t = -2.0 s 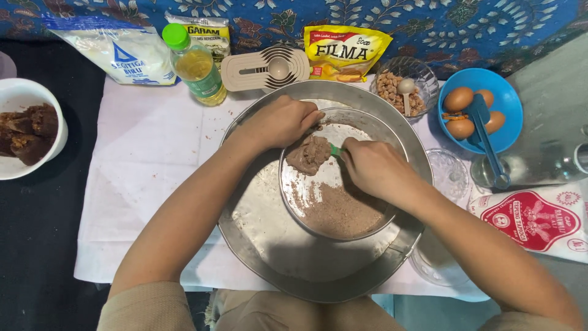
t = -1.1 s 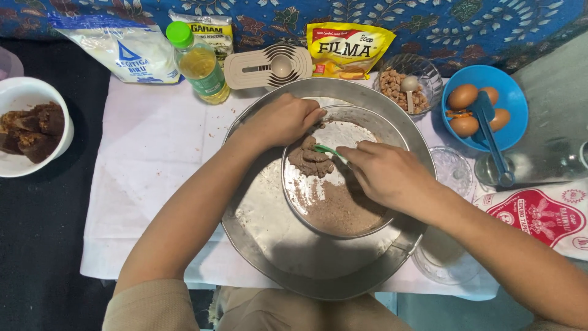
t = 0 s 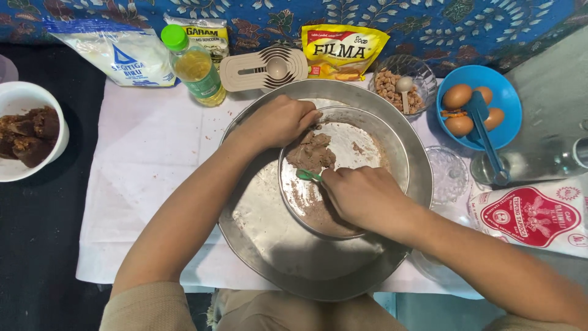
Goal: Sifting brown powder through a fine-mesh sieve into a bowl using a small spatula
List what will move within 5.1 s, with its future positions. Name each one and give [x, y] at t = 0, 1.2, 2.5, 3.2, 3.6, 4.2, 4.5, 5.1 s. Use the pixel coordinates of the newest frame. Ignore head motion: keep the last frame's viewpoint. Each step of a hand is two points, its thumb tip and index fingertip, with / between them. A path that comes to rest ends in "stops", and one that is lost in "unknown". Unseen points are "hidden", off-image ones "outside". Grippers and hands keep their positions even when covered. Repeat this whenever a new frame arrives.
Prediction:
small green plastic spatula: [317, 178] [316, 136] [364, 152] [330, 154] [328, 162] [342, 155] [331, 157] [328, 158]
lump of brown dough: [311, 154] [304, 151] [324, 145] [308, 151] [310, 153] [315, 149] [307, 152] [309, 151]
right hand: [335, 188]/[334, 187] [333, 141]/[332, 139] [376, 156]/[385, 166] [340, 162]/[341, 160] [341, 171]/[341, 170] [353, 157]/[356, 166] [344, 174]/[345, 173] [341, 155]/[339, 167]

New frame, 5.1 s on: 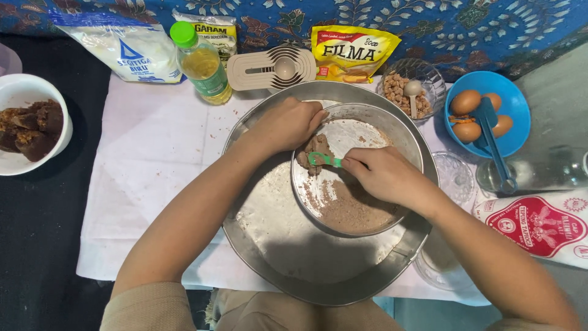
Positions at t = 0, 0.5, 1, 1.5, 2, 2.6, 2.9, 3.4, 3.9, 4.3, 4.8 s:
small green plastic spatula: [334, 162] [337, 158] [337, 162] [365, 132] [340, 142] [352, 182] [350, 163] [351, 150] [318, 149] [332, 154] [342, 151]
lump of brown dough: [315, 154] [319, 151] [320, 149] [324, 148] [321, 155] [328, 163] [329, 158] [328, 150] stops
right hand: [348, 159]/[345, 171] [351, 162]/[356, 170] [352, 159]/[353, 162] [376, 138]/[378, 144] [363, 144]/[357, 144] [369, 180]/[366, 187] [365, 161]/[365, 162] [369, 157]/[369, 155] [339, 168]/[330, 157] [351, 168]/[342, 158] [369, 162]/[354, 157]

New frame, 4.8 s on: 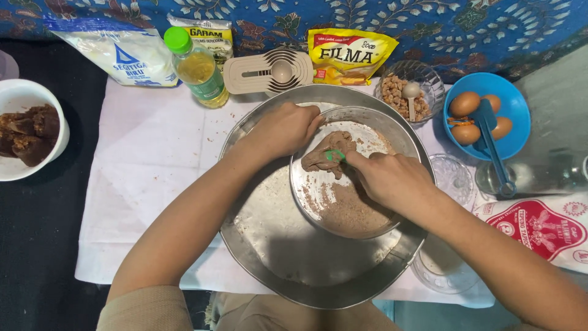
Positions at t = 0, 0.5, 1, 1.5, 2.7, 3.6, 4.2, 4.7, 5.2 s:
small green plastic spatula: [340, 155] [316, 167] [339, 165] [371, 178] [329, 171] [339, 172] [346, 138] [371, 141] [349, 130]
lump of brown dough: [329, 153] [335, 151] [336, 149] [337, 152] [331, 142] [334, 135] [339, 125] [346, 131] [342, 131]
right hand: [367, 166]/[352, 161] [336, 175]/[330, 170] [357, 176]/[350, 167] [383, 181]/[386, 182] [342, 172]/[347, 181] [349, 178]/[356, 184] [355, 137]/[361, 148] [377, 145]/[389, 151] [362, 142]/[369, 146]

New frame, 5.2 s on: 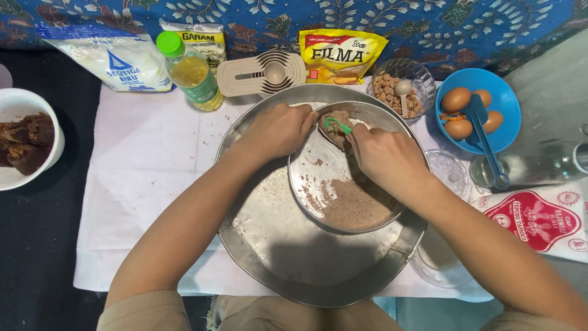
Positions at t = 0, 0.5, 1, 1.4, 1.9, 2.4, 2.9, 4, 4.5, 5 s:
small green plastic spatula: [344, 128] [360, 140] [355, 127] [354, 147] [344, 139] [354, 155] hidden [339, 153] [347, 151] [387, 144]
lump of brown dough: [336, 129] [343, 132] [339, 134] [341, 135] [339, 134] [341, 139] [341, 140] [330, 151] [335, 149] [337, 149]
right hand: [357, 140]/[364, 143] [378, 152]/[379, 153] [369, 140]/[375, 140] [372, 164]/[375, 158] [359, 157]/[362, 148] [367, 159]/[378, 165] [368, 136]/[379, 144] [350, 155]/[356, 162] [361, 149]/[368, 158] [396, 156]/[401, 150]

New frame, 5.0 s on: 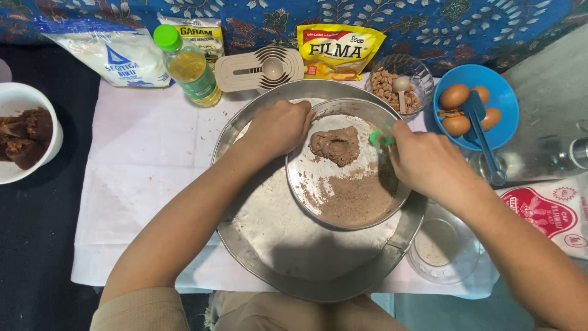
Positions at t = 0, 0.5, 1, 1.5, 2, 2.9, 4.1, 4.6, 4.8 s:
small green plastic spatula: [385, 140] [364, 141] [334, 139] [346, 135] [344, 148] [333, 149] [343, 142] [326, 147] [344, 138]
lump of brown dough: [335, 145] [329, 142] [324, 144] [322, 141] [317, 149] [316, 149] [310, 140] [305, 144] [306, 145]
right hand: [393, 151]/[399, 146] [375, 138]/[378, 142] [346, 144]/[357, 148] [352, 129]/[357, 139] [359, 156]/[359, 153] [350, 157]/[347, 154] [352, 145]/[352, 139] [334, 153]/[333, 150] [354, 141]/[355, 137]

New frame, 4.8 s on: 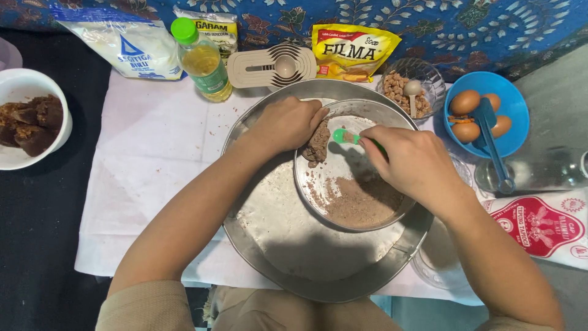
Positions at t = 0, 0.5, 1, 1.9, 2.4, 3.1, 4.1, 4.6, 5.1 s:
small green plastic spatula: [356, 140] [323, 146] [345, 143] [344, 179] [332, 151] [342, 145] [350, 129] [333, 137] [372, 132]
lump of brown dough: [317, 144] [316, 147] [316, 149] [319, 147] [323, 137] [325, 134] [337, 134] [338, 129] [345, 133]
right hand: [366, 143]/[366, 139] [338, 155]/[336, 157] [355, 145]/[357, 144] [350, 179]/[349, 177] [346, 150]/[354, 159] [352, 149]/[360, 148] [364, 143]/[372, 148] [353, 141]/[352, 140] [387, 144]/[391, 146]

